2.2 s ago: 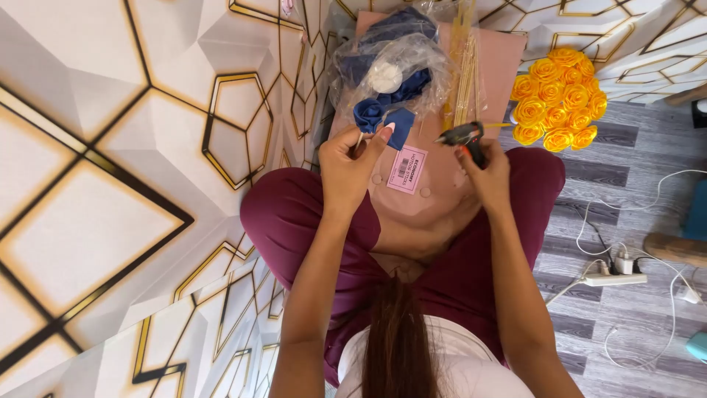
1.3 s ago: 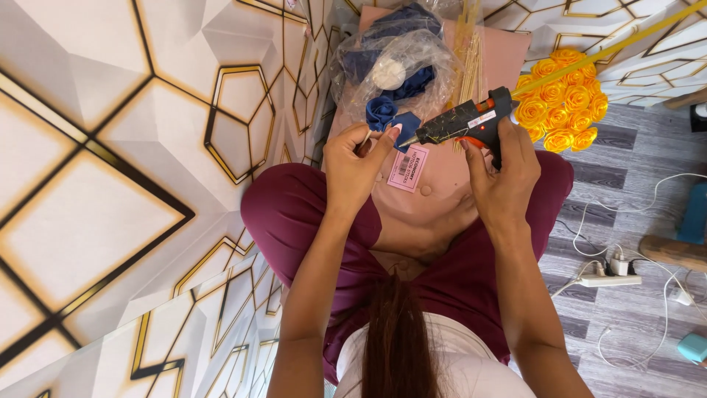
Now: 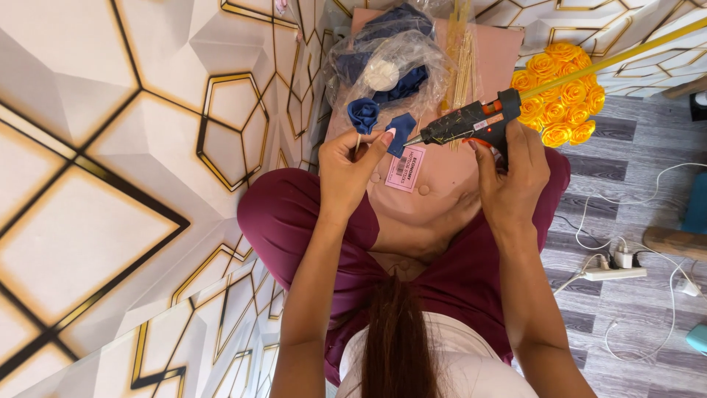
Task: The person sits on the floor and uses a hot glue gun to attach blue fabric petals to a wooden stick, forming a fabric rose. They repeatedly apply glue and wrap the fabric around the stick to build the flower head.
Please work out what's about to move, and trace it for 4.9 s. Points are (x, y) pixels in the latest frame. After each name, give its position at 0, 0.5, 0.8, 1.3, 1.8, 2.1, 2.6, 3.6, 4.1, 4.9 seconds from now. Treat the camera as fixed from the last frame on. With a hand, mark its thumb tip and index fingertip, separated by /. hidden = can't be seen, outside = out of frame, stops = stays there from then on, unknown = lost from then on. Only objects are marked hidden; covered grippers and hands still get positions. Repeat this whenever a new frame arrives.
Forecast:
black hot glue gun: (475, 121) (484, 116) (487, 114) (491, 114) (492, 110) (493, 109) (496, 113) hidden hidden (433, 158)
blue fabric rose on a wooden stick: (362, 114) (363, 118) (363, 121) (361, 122) (366, 123) (368, 124) (362, 123) (381, 123) (411, 145) (379, 136)
blue fabric petal: (400, 133) (403, 139) (403, 141) (403, 143) (407, 145) (408, 146) (407, 144) (429, 165) (434, 191) (437, 174)
left hand: (390, 138)/(389, 136) (396, 144)/(394, 138) (398, 143)/(396, 137) (396, 146)/(394, 140) (400, 149)/(397, 143) (401, 150)/(398, 143) (397, 148)/(392, 141) (411, 162)/(415, 158) (414, 186)/(420, 182) (385, 156)/(414, 148)
right hand: (472, 139)/(506, 123) (481, 134)/(516, 117) (485, 132)/(519, 117) (487, 130)/(523, 115) (488, 128)/(523, 112) (488, 126)/(526, 111) (486, 131)/(528, 118) (420, 166)/(403, 141) (439, 172)/(427, 174) (450, 187)/(456, 178)

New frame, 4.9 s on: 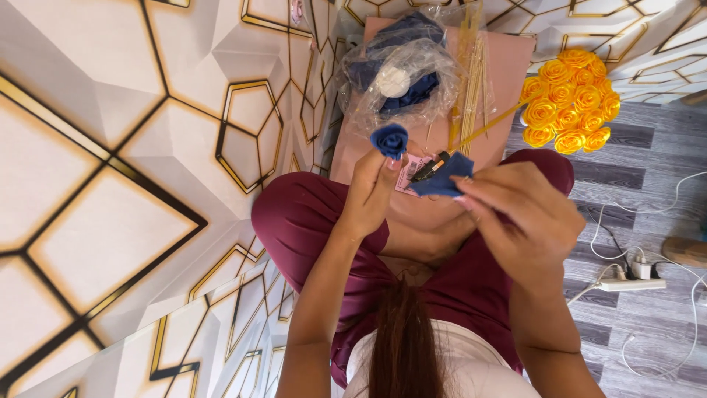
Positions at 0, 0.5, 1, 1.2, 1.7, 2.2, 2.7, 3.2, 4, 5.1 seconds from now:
blue fabric rose on a wooden stick: (389, 140) (398, 173) (403, 176) (407, 178) (410, 181) (404, 188) (398, 193) (408, 205) (419, 212) (419, 214)
blue fabric petal: (444, 177) (428, 195) (422, 195) (421, 195) (416, 197) (416, 196) (414, 192) (423, 203) (426, 197) hidden
left hand: (394, 160)/(423, 153) (395, 196)/(424, 181) (383, 217)/(424, 180) (386, 205)/(425, 179) (381, 199)/(421, 177) (380, 195)/(412, 185) (374, 193)/(404, 191) (384, 202)/(410, 193) (396, 214)/(407, 195) (399, 205)/(404, 203)
right hand: (457, 190)/(463, 181) (439, 211)/(447, 206) (433, 210)/(437, 204) (433, 209)/(437, 203) (428, 210)/(430, 201) (424, 209)/(425, 202) (421, 211)/(425, 201) (435, 215)/(446, 181) (437, 203)/(448, 175) (429, 211)/(434, 177)

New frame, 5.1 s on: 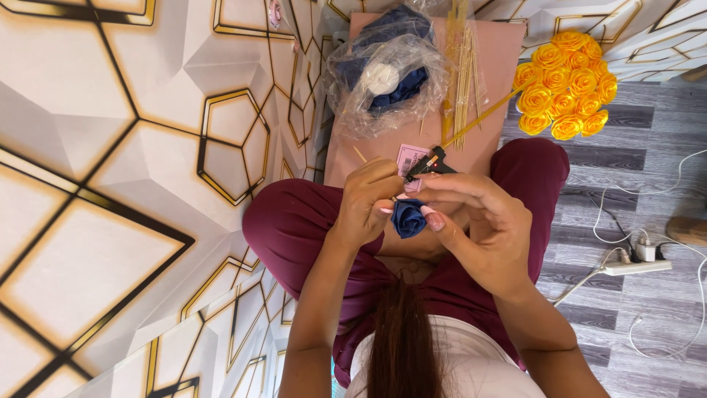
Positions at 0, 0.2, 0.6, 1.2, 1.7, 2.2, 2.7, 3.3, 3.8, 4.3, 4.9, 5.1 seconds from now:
blue fabric rose on a wooden stick: (409, 218) (408, 220) (404, 220) (406, 220) (399, 216) (404, 219) (418, 224) (422, 198) (423, 203) (423, 195) (432, 208) (436, 210)
left hand: (387, 210)/(395, 205) (384, 207)/(392, 206) (380, 202)/(391, 205) (386, 197)/(402, 212) (389, 189)/(402, 212) (405, 192)/(413, 221) (421, 199)/(415, 228) (411, 198)/(414, 224) (400, 205)/(414, 227) (399, 203)/(431, 211) (405, 211)/(434, 220) (410, 211)/(434, 218)
right hand: (418, 216)/(421, 181) (434, 210)/(421, 184) (405, 225)/(420, 183) (397, 208)/(427, 188) (397, 204)/(422, 184) (408, 231)/(403, 178) (416, 231)/(409, 208) (424, 218)/(430, 198) (415, 215)/(423, 197) (418, 209)/(432, 206) (418, 221)/(424, 174) (425, 213)/(423, 204)

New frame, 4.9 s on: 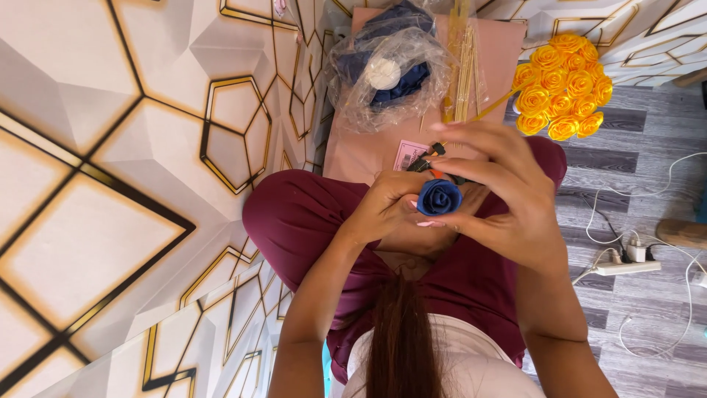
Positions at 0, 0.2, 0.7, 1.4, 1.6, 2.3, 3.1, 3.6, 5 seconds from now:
blue fabric rose on a wooden stick: (440, 199) (443, 202) (442, 195) (439, 173) (422, 178) (422, 156) (435, 173) (439, 165) (287, 158)
left hand: (414, 201)/(439, 214) (417, 202)/(439, 212) (418, 197)/(440, 203) (423, 192)/(455, 169) (424, 179)/(443, 175) (426, 181)/(449, 189) (438, 191)/(460, 202) (433, 189)/(448, 204) (334, 144)/(337, 152)
right hand: (427, 212)/(434, 164) (434, 204)/(431, 195) (437, 196)/(432, 192) (443, 183)/(443, 171) (431, 187)/(434, 174) (450, 168)/(453, 151) (453, 175)/(429, 168) (445, 199)/(425, 157) (381, 103)/(383, 98)

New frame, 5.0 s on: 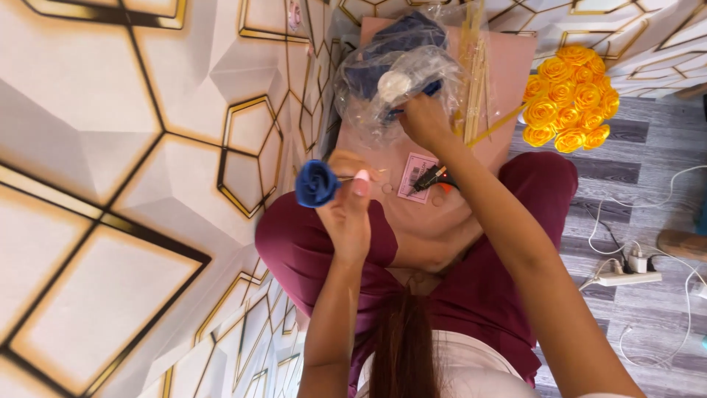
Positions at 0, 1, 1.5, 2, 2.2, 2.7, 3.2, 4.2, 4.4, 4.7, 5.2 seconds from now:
black hot glue gun: (432, 176) (432, 176) (453, 182) (470, 174) (519, 157) (530, 160) (528, 160) (539, 167) (538, 168) (544, 162) (556, 157)
blue fabric rose on a wooden stick: (316, 184) (401, 151) (405, 150) (400, 147) (405, 150) (413, 152) (417, 156) (415, 159) (413, 160) (419, 165) (426, 170)
blue fabric petal: hidden (435, 154) (438, 154) (432, 149) (435, 152) (440, 151) (441, 154) (441, 157) (441, 156) (449, 161) (454, 165)
left hand: (366, 172)/(367, 178) (429, 174)/(425, 168) (431, 168)/(428, 172) (423, 163)/(425, 169) (428, 165)/(428, 171) (430, 168)/(429, 172) (435, 169)/(432, 174) (433, 169)/(431, 178) (432, 172)/(431, 179) (438, 176)/(437, 180) (443, 182)/(440, 185)
right hand: (399, 114)/(401, 110) (448, 171)/(442, 173) (450, 194)/(475, 177) (464, 187)/(484, 171) (501, 173)/(516, 161) (514, 168)/(551, 153) (514, 167)/(558, 153) (527, 175)/(569, 164) (526, 174)/(570, 162) (530, 167)/(575, 156) (538, 162)/(584, 150)

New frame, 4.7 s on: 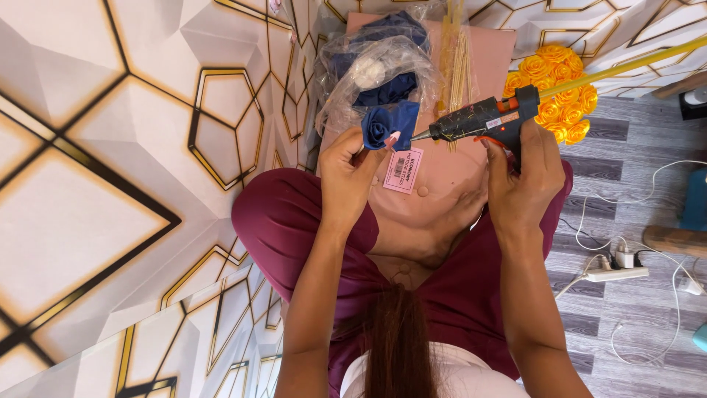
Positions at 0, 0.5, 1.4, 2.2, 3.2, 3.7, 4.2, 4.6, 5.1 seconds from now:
black hot glue gun: (489, 117) (497, 108) (511, 95) (509, 90) (438, 150) stops
blue fabric rose on a wooden stick: (377, 128) (384, 134) (389, 140) (392, 143) (356, 132) (384, 150) (387, 133) (358, 115) (367, 125)
blue fabric petal: (404, 123) (410, 128) (413, 134) (416, 136) (404, 133) (433, 178) (456, 192) (453, 154) (435, 164)
left hand: (395, 138)/(394, 142) (401, 145)/(399, 149) (402, 150)/(401, 150) (404, 154)/(405, 153) (388, 144)/(390, 147) (412, 179)/(413, 180) (417, 166)/(426, 155) (389, 142)/(392, 129) (380, 144)/(405, 152)
right hand: (485, 134)/(524, 120) (491, 127)/(530, 112) (510, 116)/(543, 96) (504, 112)/(542, 94) (432, 167)/(449, 147) (429, 173)/(402, 166) (452, 177)/(440, 175) (468, 156)/(464, 141) (455, 176)/(453, 172)

